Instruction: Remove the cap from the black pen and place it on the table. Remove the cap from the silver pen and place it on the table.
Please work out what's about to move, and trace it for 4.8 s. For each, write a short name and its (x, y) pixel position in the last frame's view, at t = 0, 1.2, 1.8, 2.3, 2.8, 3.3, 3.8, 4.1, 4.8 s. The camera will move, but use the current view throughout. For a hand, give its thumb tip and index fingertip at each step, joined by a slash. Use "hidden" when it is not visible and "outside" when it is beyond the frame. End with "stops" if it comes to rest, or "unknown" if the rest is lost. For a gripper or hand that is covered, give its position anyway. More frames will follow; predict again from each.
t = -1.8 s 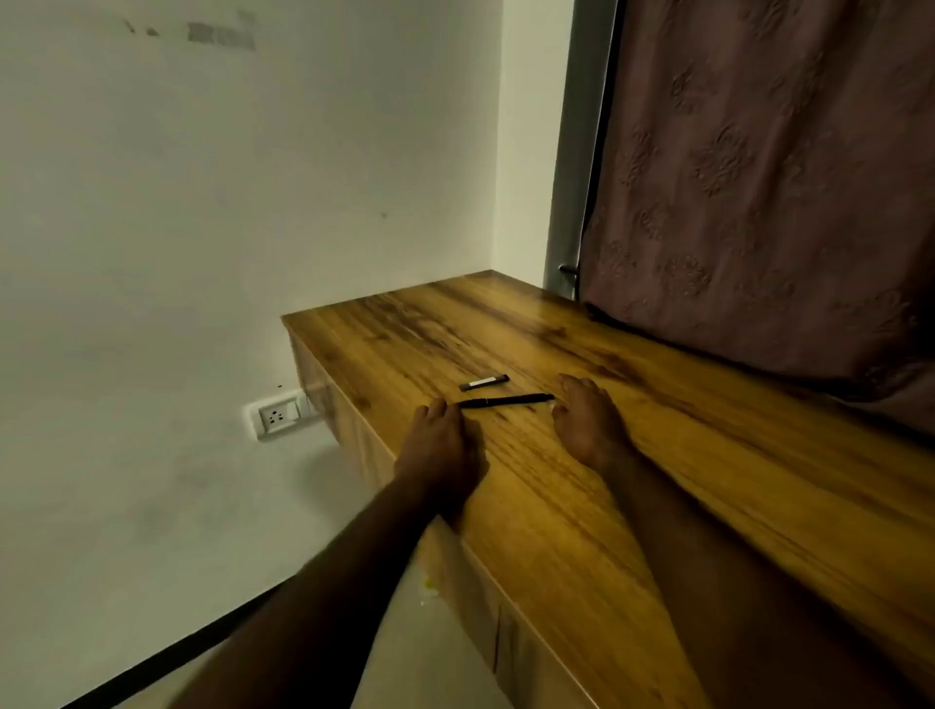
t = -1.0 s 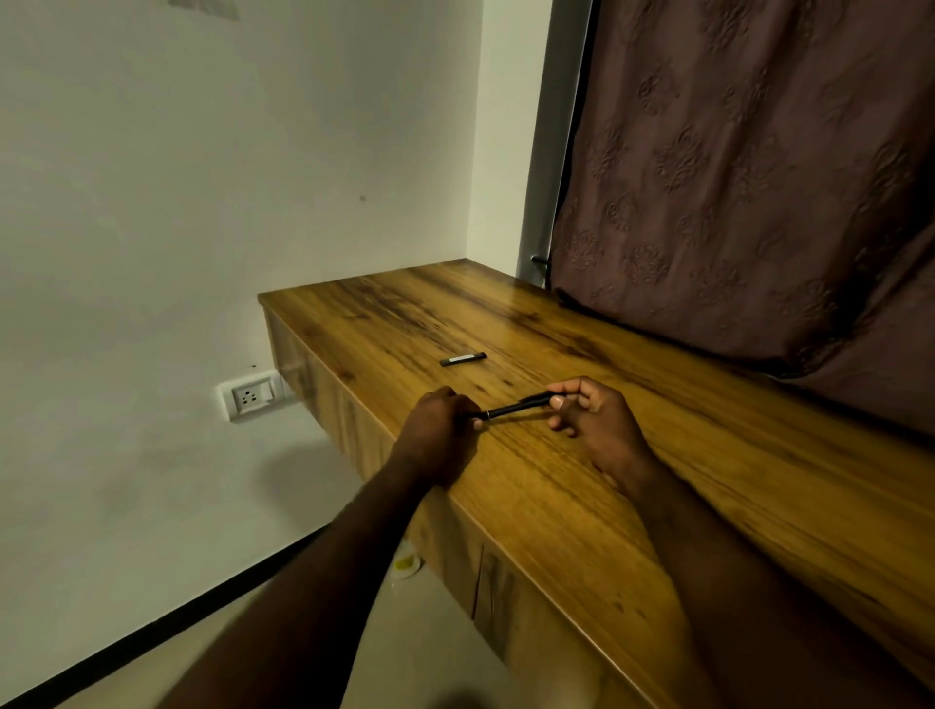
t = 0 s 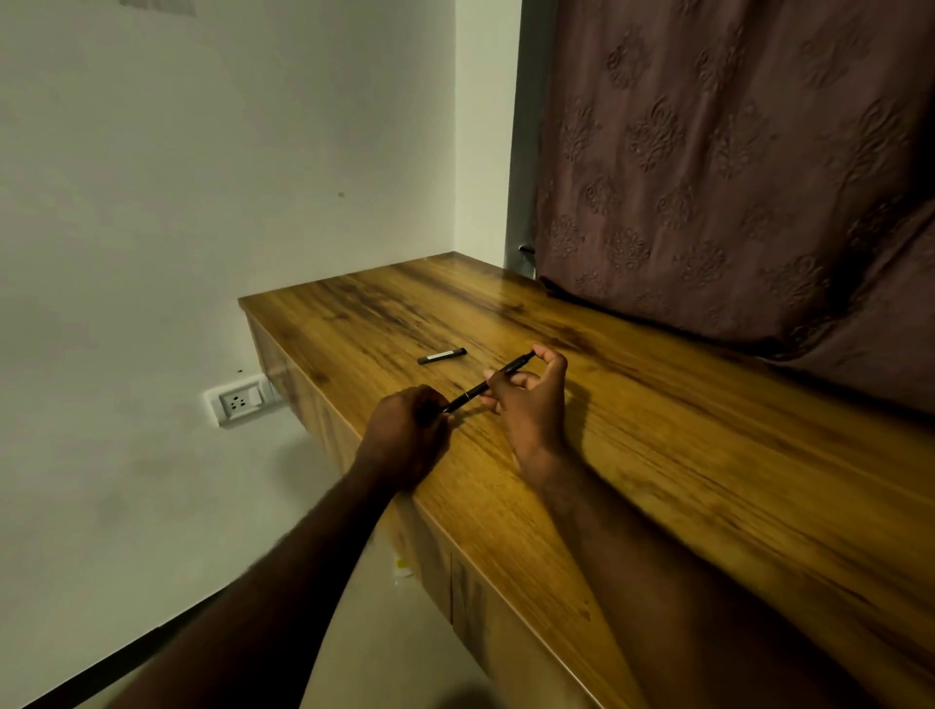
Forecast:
black pen: (484, 386) (474, 386) (472, 387) (475, 394) (477, 395) (488, 394) (492, 395) (478, 394) (478, 406)
small black pen cap: (529, 355) (522, 381) hidden hidden (576, 389) stops
tiny white eraser plug: hidden hidden hidden hidden hidden hidden (536, 399) (600, 389) (591, 409)
left hand: (457, 413)/(451, 411) (467, 405)/(469, 377) (473, 407)/(469, 394) (479, 402)/(476, 393) (480, 405)/(478, 393) (487, 411)/(488, 392) (487, 412)/(490, 395) (480, 408)/(479, 399) (471, 411)/(478, 399)
right hand: (489, 373)/(533, 345) (519, 377)/(515, 378) (553, 371)/(549, 373) (591, 385)/(577, 375) (583, 392)/(584, 366) (534, 399)/(532, 397) (544, 397)/(539, 400) (603, 389)/(595, 389) (588, 402)/(593, 404)

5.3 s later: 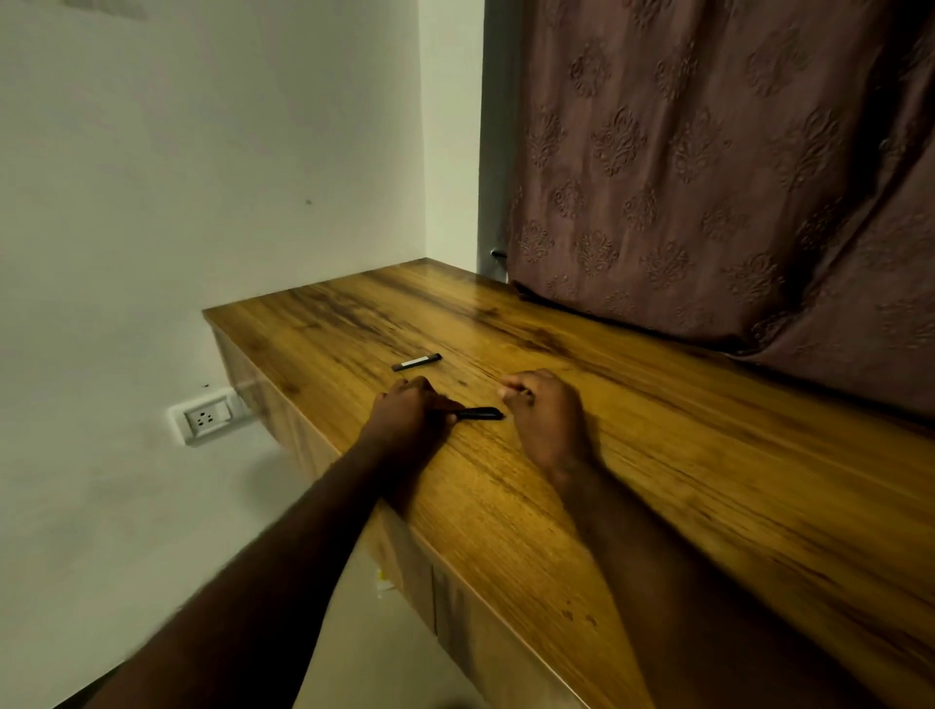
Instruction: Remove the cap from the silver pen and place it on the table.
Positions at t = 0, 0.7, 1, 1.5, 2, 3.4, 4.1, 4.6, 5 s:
silver pen-like case: (416, 361) (416, 361) (416, 360) (422, 383) (521, 451) (520, 440) (548, 441) stops
square black cap of silver case: (435, 357) (435, 357) (435, 356) (441, 365) (545, 442) hidden hidden hidden hidden
left hand: (454, 418)/(463, 404) (401, 366)/(384, 352) (404, 363)/(398, 371) (400, 391)/(407, 396) (502, 447)/(501, 453) (514, 436)/(527, 427) (540, 444)/(537, 442) (540, 455)/(542, 439) (541, 447)/(539, 442)
right hand: (503, 388)/(501, 377) (492, 399)/(480, 391) (504, 382)/(493, 367) (513, 375)/(501, 374) (544, 421)/(541, 431) (549, 410)/(534, 439) (547, 421)/(538, 450) stops

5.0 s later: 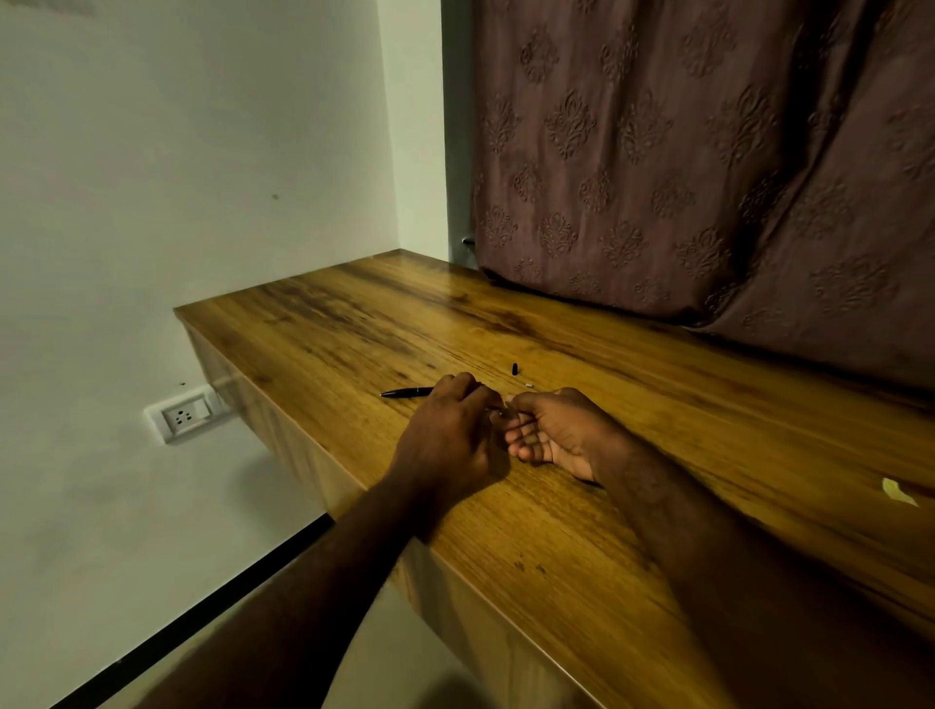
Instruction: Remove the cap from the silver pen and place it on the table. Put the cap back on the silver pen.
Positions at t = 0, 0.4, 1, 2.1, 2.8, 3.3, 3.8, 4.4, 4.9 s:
silver pen-like case: (500, 412) (501, 414) (494, 413) (476, 404) (447, 381) (407, 349) (410, 340) (456, 382) (457, 390)
left hand: (498, 418)/(496, 414) (504, 422)/(509, 409) (501, 420)/(499, 408) (482, 402)/(481, 398) (456, 387)/(460, 374) (406, 348)/(409, 345) (410, 343)/(411, 346) (455, 378)/(459, 387) (458, 383)/(461, 394)
right hand: (504, 399)/(498, 426) (507, 408)/(498, 427) (509, 402)/(502, 427) (512, 394)/(506, 397) (555, 368)/(549, 375) (545, 370)/(539, 372) (549, 369)/(544, 371) (551, 361)/(548, 365) (546, 368)/(544, 372)

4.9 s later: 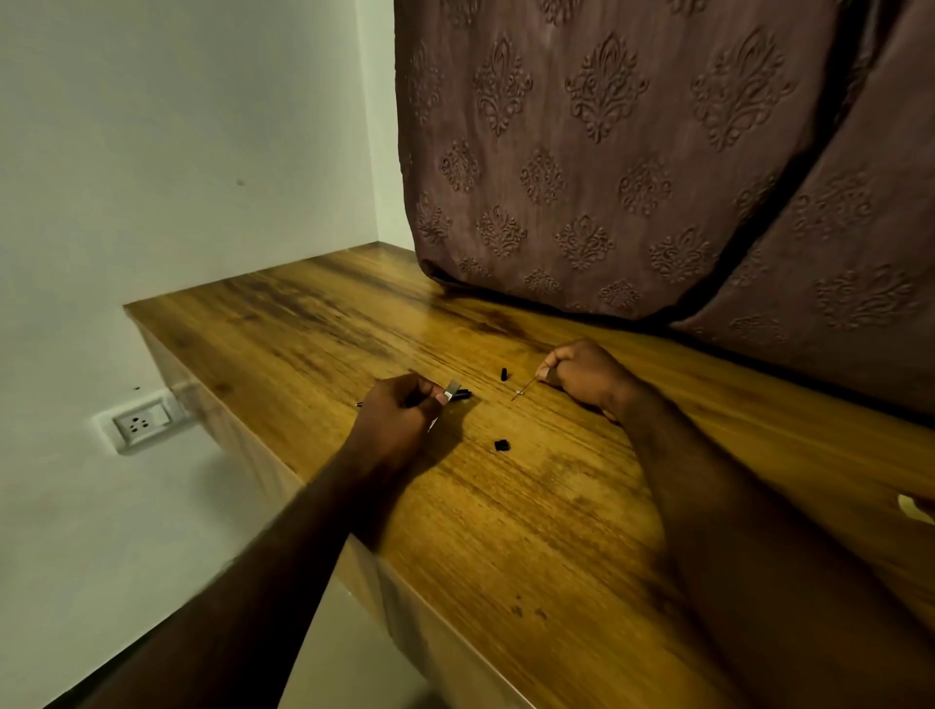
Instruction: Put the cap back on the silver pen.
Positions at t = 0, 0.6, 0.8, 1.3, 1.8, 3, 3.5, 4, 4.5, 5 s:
black pen: (456, 395) (456, 395) (456, 395) (456, 395) (456, 395) (456, 395) (456, 395) (456, 395) (431, 395) (436, 395)
silver pen-like case: (443, 401) (447, 402) (445, 400) (442, 399) (454, 409) (451, 420) (384, 356) (375, 372) stops
square black cap of silver case: (501, 444) (501, 444) (501, 444) (501, 444) hidden (472, 421) (402, 358) (409, 370) hidden hidden
left hand: (444, 392)/(447, 405) (447, 394)/(450, 406) (446, 395)/(449, 408) (446, 393)/(449, 405) (454, 404)/(458, 410) (454, 411)/(463, 416) (386, 365)/(388, 367) (384, 356)/(369, 342) (444, 403)/(436, 381) (438, 400)/(434, 390)
right hand: (537, 374)/(536, 378) (536, 374)/(536, 379) (537, 374)/(538, 379) (517, 405)/(517, 414) (504, 415)/(503, 413) (480, 416)/(487, 389) (488, 392)/(490, 389) (508, 379)/(501, 381) (530, 392)/(516, 381) (522, 395)/(504, 392)

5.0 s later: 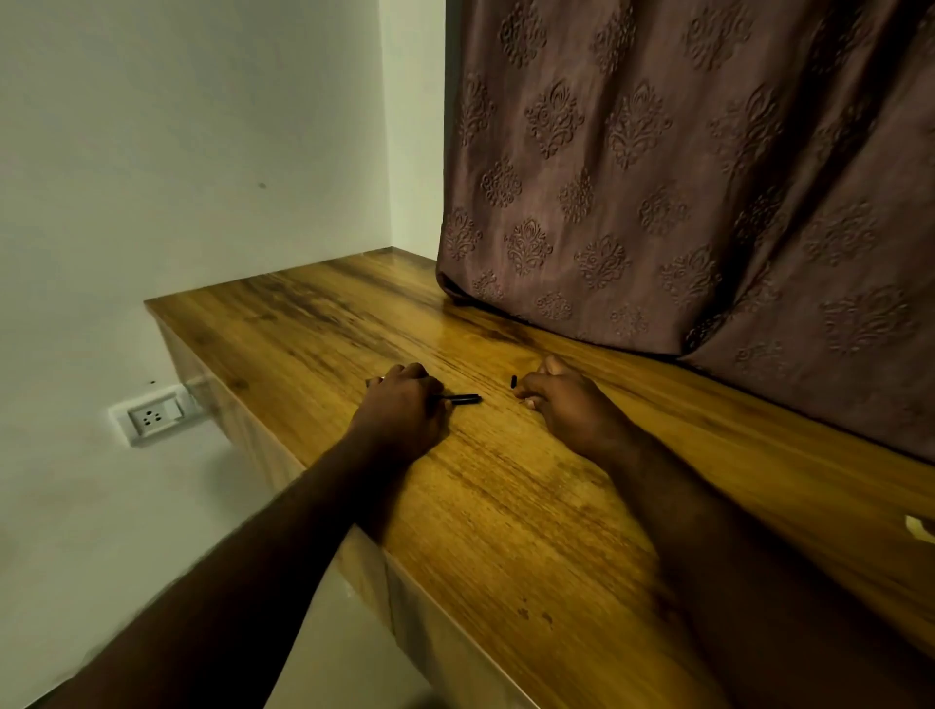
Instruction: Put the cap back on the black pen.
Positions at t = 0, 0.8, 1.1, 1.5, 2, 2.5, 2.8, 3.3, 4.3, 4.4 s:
black pen: (447, 399) (455, 377) (459, 376) (460, 375) (463, 376) (462, 378) stops
left hand: (448, 404)/(444, 394) (445, 391)/(450, 370) (449, 391)/(457, 362) (452, 390)/(464, 365) (453, 392)/(465, 366) (455, 393)/(466, 365) (454, 397)/(464, 369) (452, 396)/(461, 368) (453, 398)/(464, 375) (453, 399)/(464, 376)
right hand: (531, 402)/(514, 399) (558, 343)/(555, 333) (542, 340)/(537, 340) (536, 332)/(530, 334) (536, 337)/(530, 338) (510, 351)/(509, 353) (498, 364)/(496, 362) (501, 367)/(495, 355) (537, 397)/(532, 405) (532, 387)/(525, 395)

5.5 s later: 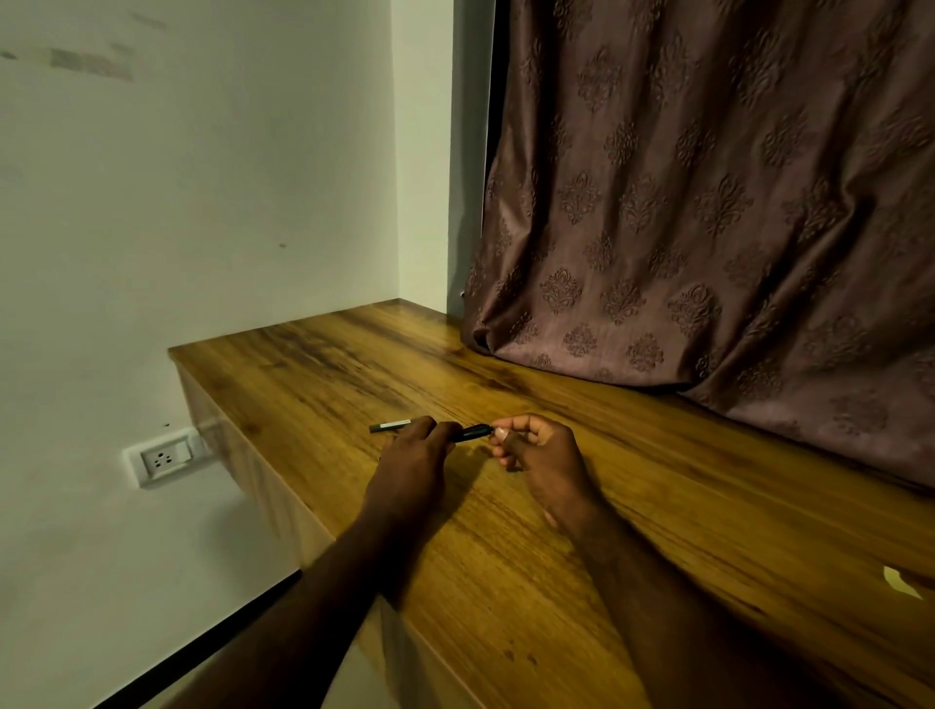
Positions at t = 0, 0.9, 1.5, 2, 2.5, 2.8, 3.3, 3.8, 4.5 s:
left hand: (450, 448)/(461, 426) (450, 450)/(462, 425) (450, 447)/(461, 427) (453, 446)/(462, 424) (456, 448)/(458, 428) (451, 447)/(456, 426) (462, 456)/(469, 432) (465, 461)/(472, 436) (463, 454)/(477, 436)
right hand: (496, 434)/(492, 428) (496, 435)/(491, 430) (498, 429)/(494, 430) (503, 414)/(497, 434) (494, 426)/(506, 409) (513, 416)/(510, 419) (527, 447)/(523, 437) (520, 445)/(518, 434) (514, 442)/(509, 446)

